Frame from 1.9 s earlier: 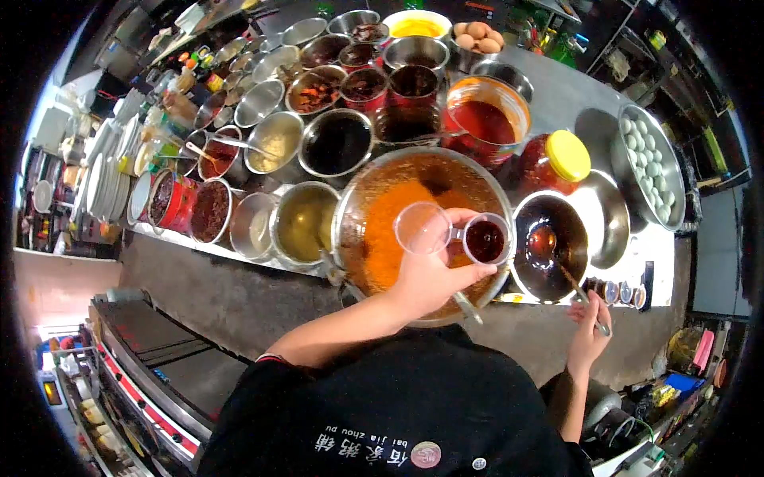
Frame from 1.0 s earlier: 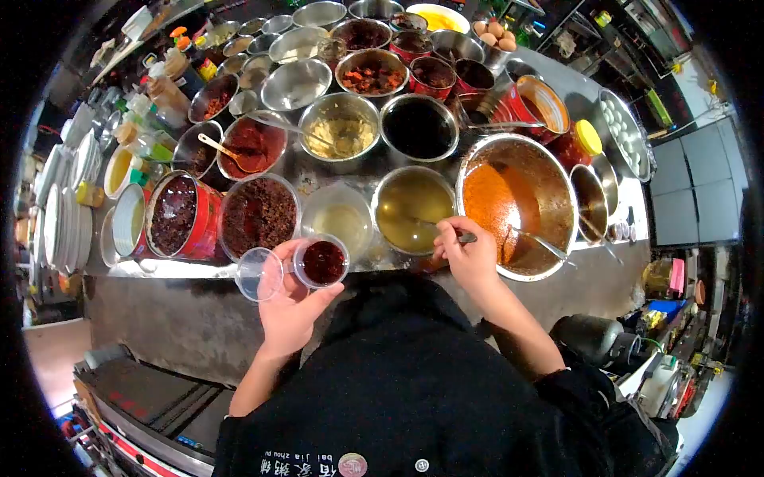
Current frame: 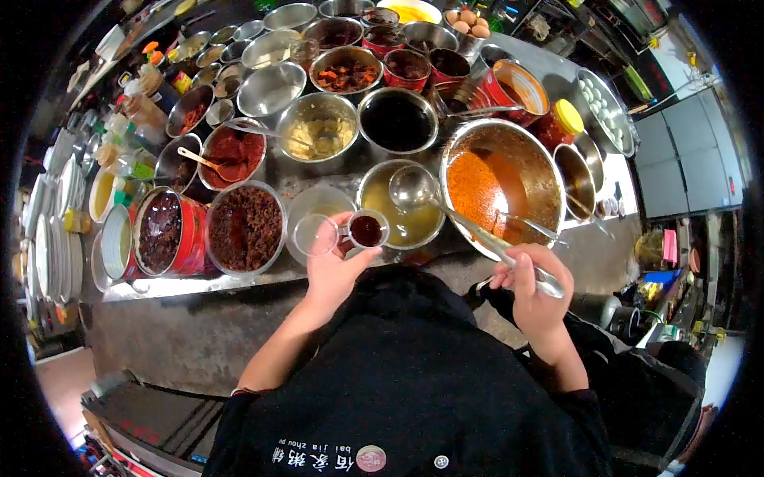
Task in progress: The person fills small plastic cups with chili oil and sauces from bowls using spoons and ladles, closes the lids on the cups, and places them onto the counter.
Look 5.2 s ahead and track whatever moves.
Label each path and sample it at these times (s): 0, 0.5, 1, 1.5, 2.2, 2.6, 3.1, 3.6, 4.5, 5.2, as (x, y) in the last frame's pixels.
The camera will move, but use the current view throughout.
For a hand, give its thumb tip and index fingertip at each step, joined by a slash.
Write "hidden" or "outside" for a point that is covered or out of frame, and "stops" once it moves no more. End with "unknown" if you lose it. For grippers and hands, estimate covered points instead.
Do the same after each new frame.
clear plastic sauce cup with hinged lid: (364, 231) (367, 213) (351, 210) (349, 202) (364, 169) (363, 172) (368, 171) (393, 150) (376, 160) (390, 157)
steel ladle: (466, 223) (438, 238) (442, 140) (436, 135) (424, 176) (448, 138) (453, 132) (479, 149) (473, 92) (505, 90)
left hand: (375, 251)/(355, 215) (381, 234)/(353, 196) (366, 230)/(343, 196) (365, 221)/(340, 189) (378, 186)/(353, 156) (378, 191)/(353, 159) (383, 188)/(359, 157) (408, 168)/(383, 140) (394, 180)/(365, 147) (408, 174)/(383, 143)
right hand: (516, 256)/(507, 255) (486, 317)/(473, 308) (462, 147)/(458, 147) (456, 138)/(452, 137) (476, 266)/(467, 244) (466, 157)/(466, 148) (483, 147)/(480, 141) (526, 192)/(523, 178) (475, 67)/(479, 84) (527, 79)/(522, 85)

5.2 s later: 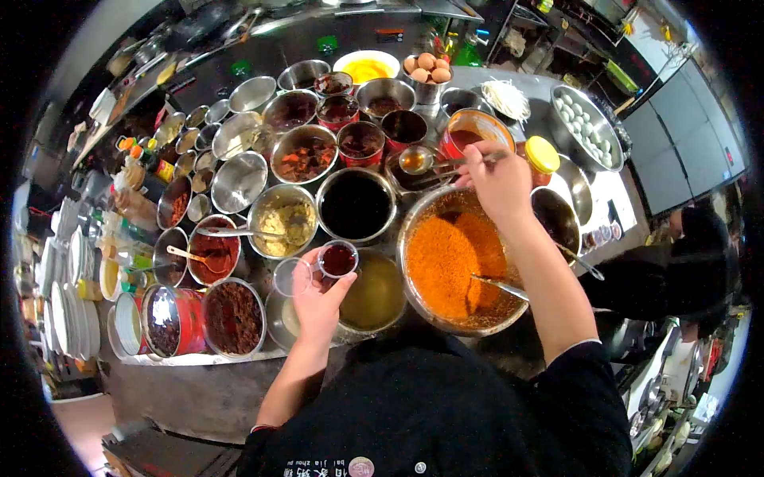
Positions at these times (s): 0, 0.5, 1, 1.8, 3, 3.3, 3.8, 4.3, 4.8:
clear plastic sauce cup with hinged lid: (335, 261) (346, 267) (314, 287) (305, 276) (334, 281) (318, 298) (276, 335) (331, 377) (426, 394)
steel ladle: (450, 161) (400, 271) (427, 209) (437, 155) (390, 295) (370, 326) (381, 320) (393, 344) (409, 378)
left hand: (354, 276)/(328, 249) (361, 285)/(335, 255) (333, 306)/(303, 274) (324, 292)/(295, 263) (352, 302)/(326, 268) (336, 319)/(308, 283) (295, 354)/(266, 321) (338, 400)/(318, 356) (426, 404)/(416, 371)
right hand: (466, 150)/(465, 154) (458, 313)/(456, 302) (469, 226)/(470, 220) (439, 137)/(448, 149) (447, 339)/(445, 331) (417, 395)/(408, 396) (396, 335)/(402, 327) (291, 373)/(294, 329) (435, 404)/(430, 387)

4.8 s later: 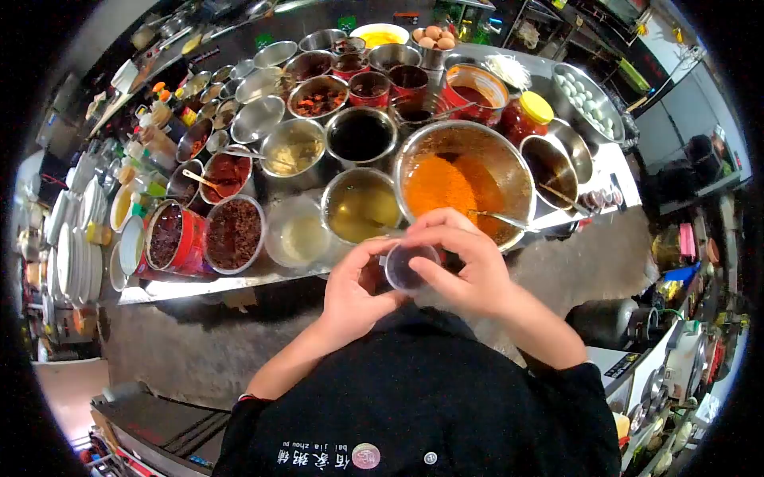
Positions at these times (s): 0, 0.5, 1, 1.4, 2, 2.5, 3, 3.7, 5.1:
clear plastic sauce cup with hinged lid: (409, 266) (539, 288) (554, 309) (554, 309) (564, 303) (573, 299) (559, 302) (590, 266) (596, 196)
left hand: (411, 292)/(401, 246) (553, 306)/(553, 266) (574, 283)/(565, 290) (571, 285)/(563, 296) (581, 276)/(577, 285) (592, 291)/(586, 282) (580, 282)/(579, 287) (608, 243)/(607, 237) (620, 196)/(610, 192)
right hand: (417, 265)/(412, 245) (563, 283)/(553, 275) (580, 302)/(572, 296) (584, 289)/(573, 298) (585, 308)/(579, 287) (594, 308)/(591, 283) (589, 290)/(576, 289) (613, 247)/(604, 245) (603, 172)/(609, 176)

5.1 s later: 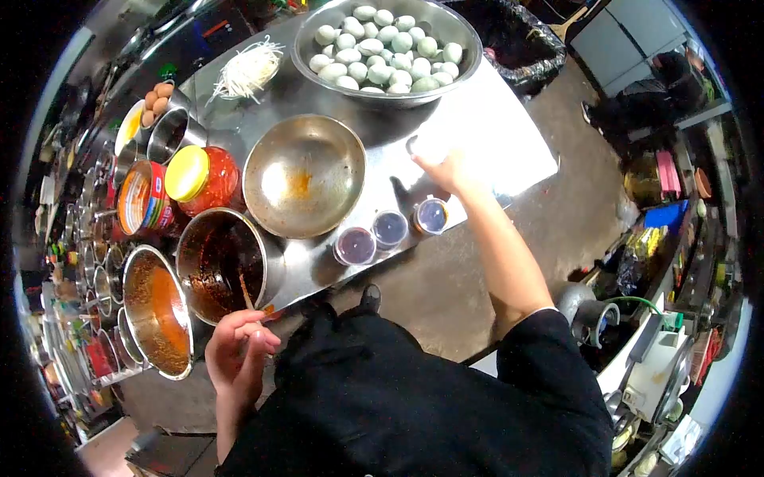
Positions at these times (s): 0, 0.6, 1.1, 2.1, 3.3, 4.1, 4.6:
clear plastic sauce cup with hinged lid: (424, 148) (426, 134) (428, 129) (162, 395) (144, 393) (169, 390) (182, 402)
chili-stained long ladle: (247, 295) (247, 295) (247, 295) (244, 307) (239, 315) (229, 297) (221, 319)
left hand: (260, 331)/(256, 313) (257, 325)/(255, 309) (258, 334)/(260, 318) (148, 401)/(152, 372) (132, 404)/(145, 372) (168, 413)/(174, 370) (185, 423)/(181, 381)
right hand: (422, 161)/(449, 156) (440, 145)/(442, 144) (434, 135)/(442, 132) (245, 345)/(247, 327) (246, 318)/(242, 314) (246, 300)/(243, 289) (240, 322)/(238, 311)

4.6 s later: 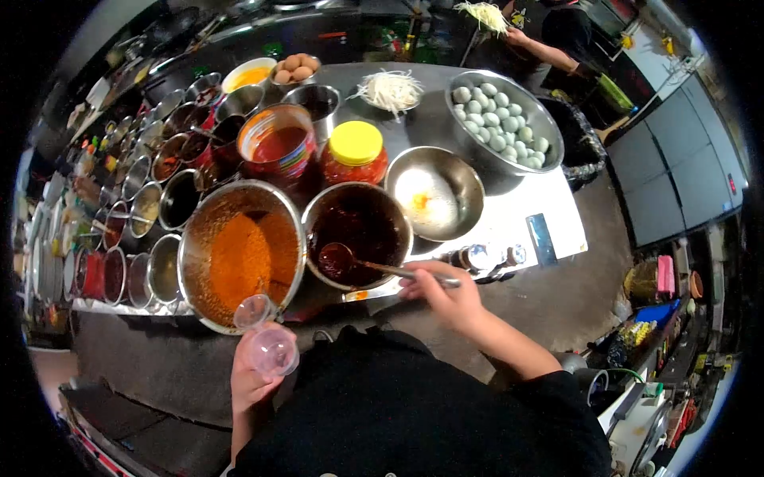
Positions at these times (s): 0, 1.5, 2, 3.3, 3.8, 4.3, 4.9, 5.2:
clear plastic sauce cup with hinged lid: (271, 352) (337, 266) (339, 255) (270, 274) (135, 332) (112, 334) (134, 309) (142, 296)
chili-stained long ladle: (388, 270) (411, 266) (417, 275) (419, 245) (323, 276) stops
steel ladle: hidden hidden hidden hidden (137, 303) (133, 284) (111, 280) (108, 280)
left hand: (268, 378)/(273, 329) (352, 281)/(327, 251) (357, 269)/(324, 240) (293, 292)/(262, 256) (144, 346)/(129, 320) (121, 347)/(107, 324) (139, 321)/(131, 300) (147, 307)/(139, 288)
right hand: (419, 273)/(405, 267) (493, 315)/(481, 304) (478, 348)/(474, 342) (453, 249)/(445, 251) (189, 305)/(190, 288) (154, 282)/(160, 282) (140, 292)/(139, 289) (137, 292)/(135, 289)

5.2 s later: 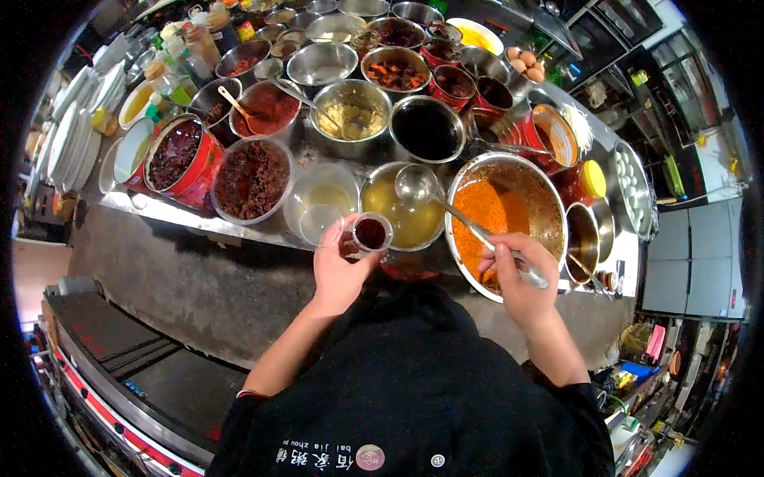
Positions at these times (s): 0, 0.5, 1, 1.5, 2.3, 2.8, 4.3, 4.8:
clear plastic sauce cup with hinged lid: (369, 234) (385, 221) (364, 226) (363, 224) (371, 214) (375, 206) (424, 192) (435, 192)
steel ladle: (463, 219) (448, 249) (454, 237) (456, 240) (469, 141) (475, 138) (529, 125) (533, 122)
left hand: (379, 252)/(364, 220) (396, 238)/(373, 205) (381, 243)/(359, 210) (375, 243)/(355, 210) (387, 231)/(365, 200) (388, 225)/(369, 192) (440, 212)/(418, 175) (449, 211)/(429, 176)
right hand: (494, 250)/(492, 245) (489, 315)/(482, 300) (473, 263)/(471, 252) (490, 283)/(489, 270) (479, 155)/(477, 148) (488, 153)/(487, 150) (521, 97)/(525, 117) (523, 98)/(527, 119)

